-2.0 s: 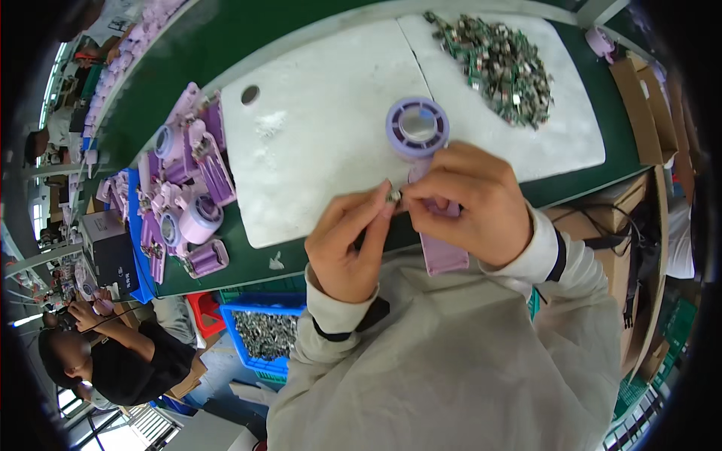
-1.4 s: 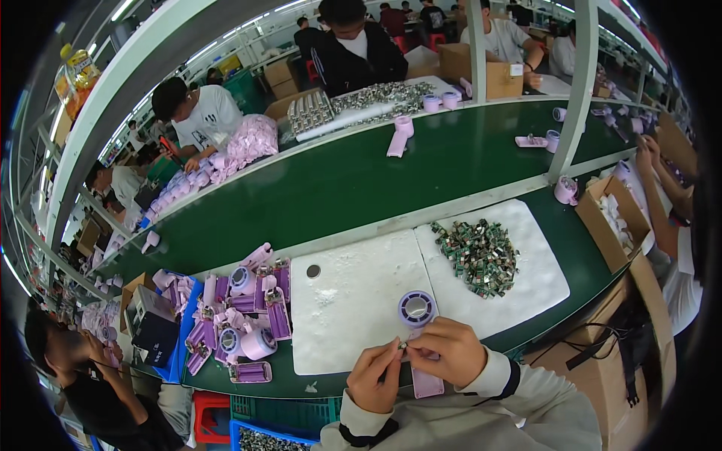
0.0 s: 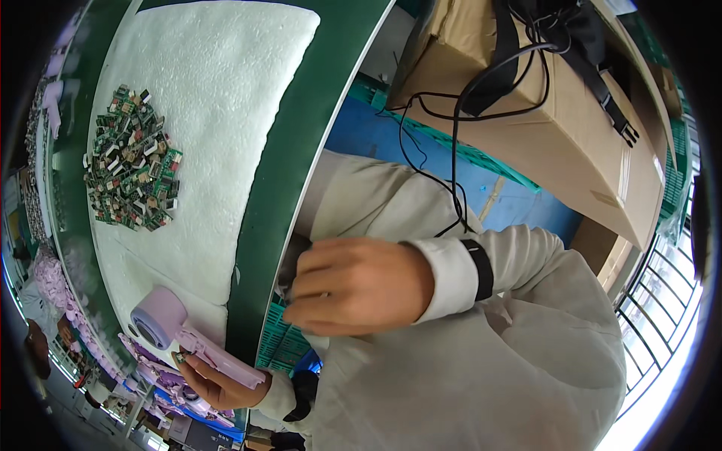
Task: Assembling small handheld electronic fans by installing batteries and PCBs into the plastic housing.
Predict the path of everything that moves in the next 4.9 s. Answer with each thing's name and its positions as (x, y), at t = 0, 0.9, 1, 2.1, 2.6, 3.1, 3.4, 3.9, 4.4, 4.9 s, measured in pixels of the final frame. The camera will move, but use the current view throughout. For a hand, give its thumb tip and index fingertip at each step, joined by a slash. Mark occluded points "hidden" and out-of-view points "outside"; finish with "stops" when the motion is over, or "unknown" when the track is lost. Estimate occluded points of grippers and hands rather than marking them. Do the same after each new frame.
pink handheld fan housing with lavender head: (190, 336) (178, 349) (174, 349) (194, 339) (191, 330) (208, 325) (201, 322) (202, 320) (185, 349) (181, 357)
small green circuit board: (178, 357) (169, 365) (166, 366) (185, 360) (182, 352) (206, 337) (206, 331) (205, 323) (205, 324) (202, 331)
left hand: (190, 362)/(177, 356) (182, 371)/(167, 366) (180, 370)/(165, 366) (192, 363)/(180, 360) (188, 354)/(176, 350) (216, 346)/(200, 337) (216, 337)/(198, 330) (221, 334)/(202, 325) (216, 332)/(194, 320) (216, 338)/(191, 329)
right hand: (313, 323)/(300, 312) (377, 358)/(352, 343) (353, 383)/(317, 362) (282, 204)/(269, 293) (295, 191)/(334, 276) (358, 118)/(355, 113) (362, 117)/(357, 111) (375, 326)/(362, 305) (240, 326)/(216, 338) (227, 331)/(208, 338)

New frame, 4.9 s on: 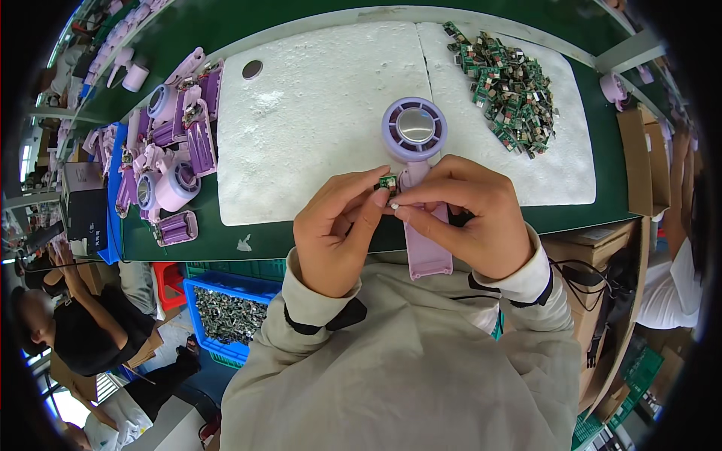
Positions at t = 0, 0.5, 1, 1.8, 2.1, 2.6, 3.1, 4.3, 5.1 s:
pink handheld fan housing with lavender head: (419, 180) (425, 177) (424, 179) (432, 178) (421, 142) outside stops
small green circuit board: (387, 184) (396, 188) (402, 196) (413, 195) hidden hidden hidden hidden hidden
left hand: (380, 202)/(384, 169) (387, 204)/(391, 174) (386, 213)/(395, 185) (394, 216)/(403, 190) (392, 208)/(382, 176) (429, 215)/(430, 196) (437, 291)/(462, 263) (420, 251)/(431, 235) (422, 247)/(432, 231)
right hand: (415, 215)/(406, 198) (429, 194)/(427, 180) (428, 204)/(426, 192) (479, 193)/(486, 169) (434, 200)/(432, 200) outside/(400, 0) (583, 230)/(575, 218) (610, 281)/(579, 250) (606, 253)/(575, 198)

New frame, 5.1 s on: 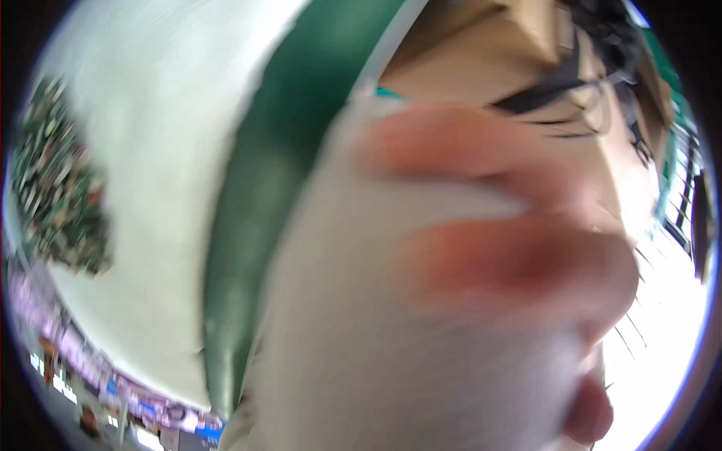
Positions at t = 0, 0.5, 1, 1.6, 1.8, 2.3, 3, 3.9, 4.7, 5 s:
pink handheld fan housing with lavender head: (57, 338) (57, 338) (57, 338) (57, 338) (57, 338) (57, 338) (57, 338) (35, 276) (92, 394) (96, 284)
left hand: (321, 215)/(312, 187) (296, 228)/(284, 201) (278, 226)/(264, 199) (278, 223)/(270, 199) (273, 232)/(267, 209) (374, 238)/(372, 217) (309, 429)/(301, 421) (215, 380)/(200, 390) (96, 347)/(70, 328) (72, 253)/(54, 226)
right hand: (602, 275)/(231, 57) (655, 364)/(491, 229) (637, 206)/(464, 71) (386, 424)/(394, 361) (412, 350)/(385, 351) (668, 132)/(657, 76) unknown

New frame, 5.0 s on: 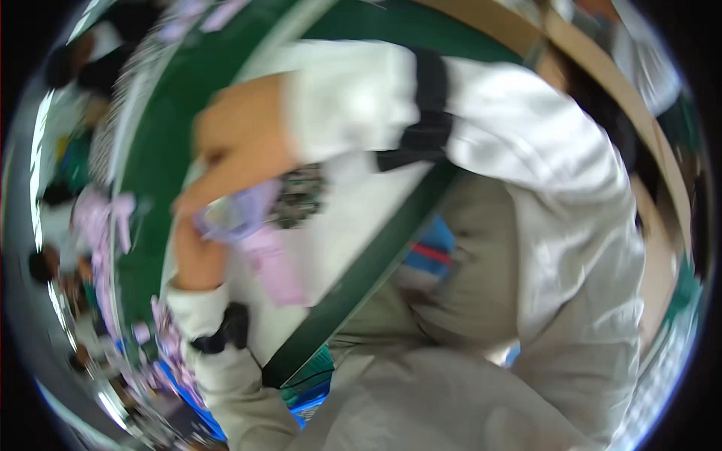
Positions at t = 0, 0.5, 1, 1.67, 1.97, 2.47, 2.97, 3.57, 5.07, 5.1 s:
pink handheld fan housing with lavender head: (257, 237) hidden hidden (288, 143) (263, 166) (238, 310) (217, 324) (228, 301) (224, 305) (224, 306)
small green circuit board: hidden hidden hidden hidden hidden (218, 334) (257, 343) (274, 339) (239, 306) (239, 306)
left hand: (221, 216)/(210, 191) (260, 200)/(259, 179) (199, 195)/(196, 174) (170, 229)/(160, 209) (162, 257)/(152, 234) (229, 342)/(211, 327) (266, 352)/(256, 333) (283, 351)/(275, 336) (243, 319)/(233, 295) (243, 319)/(233, 294)
right hand: (196, 218)/(237, 165) (350, 164)/(380, 156) (342, 133)/(381, 127) (344, 120)/(384, 128) (312, 103)/(361, 109) (209, 270)/(234, 242) (269, 326)/(239, 322) (284, 296)/(256, 298) (251, 303)/(242, 296) (249, 301)/(242, 295)

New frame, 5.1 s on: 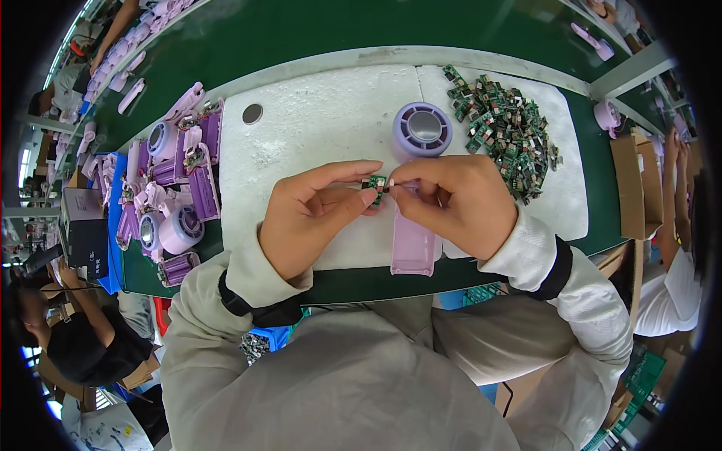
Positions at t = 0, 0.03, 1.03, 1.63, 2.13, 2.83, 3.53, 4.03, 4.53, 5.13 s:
pink handheld fan housing with lavender head: (417, 180) (417, 180) (413, 186) (407, 175) (422, 168) (470, 170) (599, 240) outside hidden hidden
small green circuit board: (376, 187) (376, 187) (385, 201) (378, 194) (370, 182) (372, 183) (356, 169) hidden hidden hidden
left hand: (367, 202)/(379, 171) (367, 202)/(379, 171) (374, 214)/(388, 191) (365, 207)/(379, 180) (361, 197)/(371, 167) (357, 203)/(369, 176) (365, 197)/(349, 134) outside outside outside
right hand: (404, 199)/(399, 185) (404, 197)/(400, 183) (408, 207)/(404, 193) (410, 186)/(408, 177) (405, 191)/(395, 176) (409, 193)/(403, 181) (372, 171)/(379, 173) (406, 244)/(416, 232) (454, 238)/(465, 232) (490, 173)/(494, 159)

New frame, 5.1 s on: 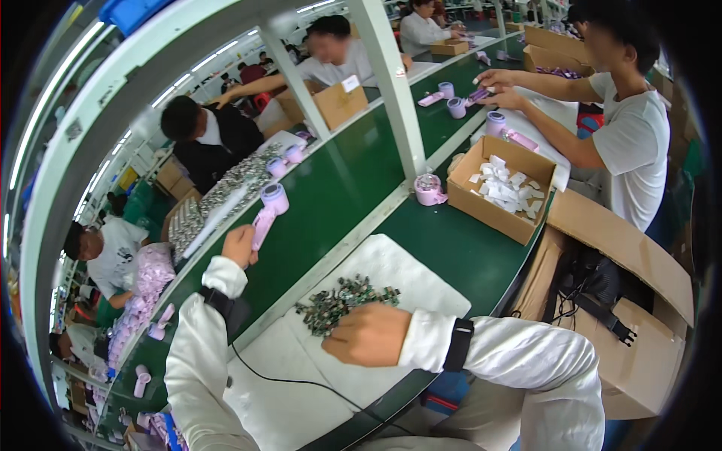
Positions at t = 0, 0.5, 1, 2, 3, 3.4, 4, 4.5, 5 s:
pink handheld fan housing with lavender head: (267, 214) (315, 381) (324, 382) (330, 385) (326, 383) (331, 383) (325, 388) (313, 385) (309, 382)
left hand: (250, 227)/(259, 235) (317, 399)/(319, 405) (318, 393)/(307, 392) (299, 310)/(305, 300) (305, 400)/(312, 384) (317, 407)/(315, 389) (315, 412)/(316, 397) (308, 401)/(307, 384) (306, 402)/(303, 385)
right hand: (344, 351)/(339, 342) (320, 389)/(305, 371) (336, 388)/(323, 382) (335, 394)/(332, 389) (332, 395)/(327, 392) (337, 394)/(330, 390) (330, 397)/(325, 391) (324, 399)/(312, 390) (326, 391)/(316, 386)

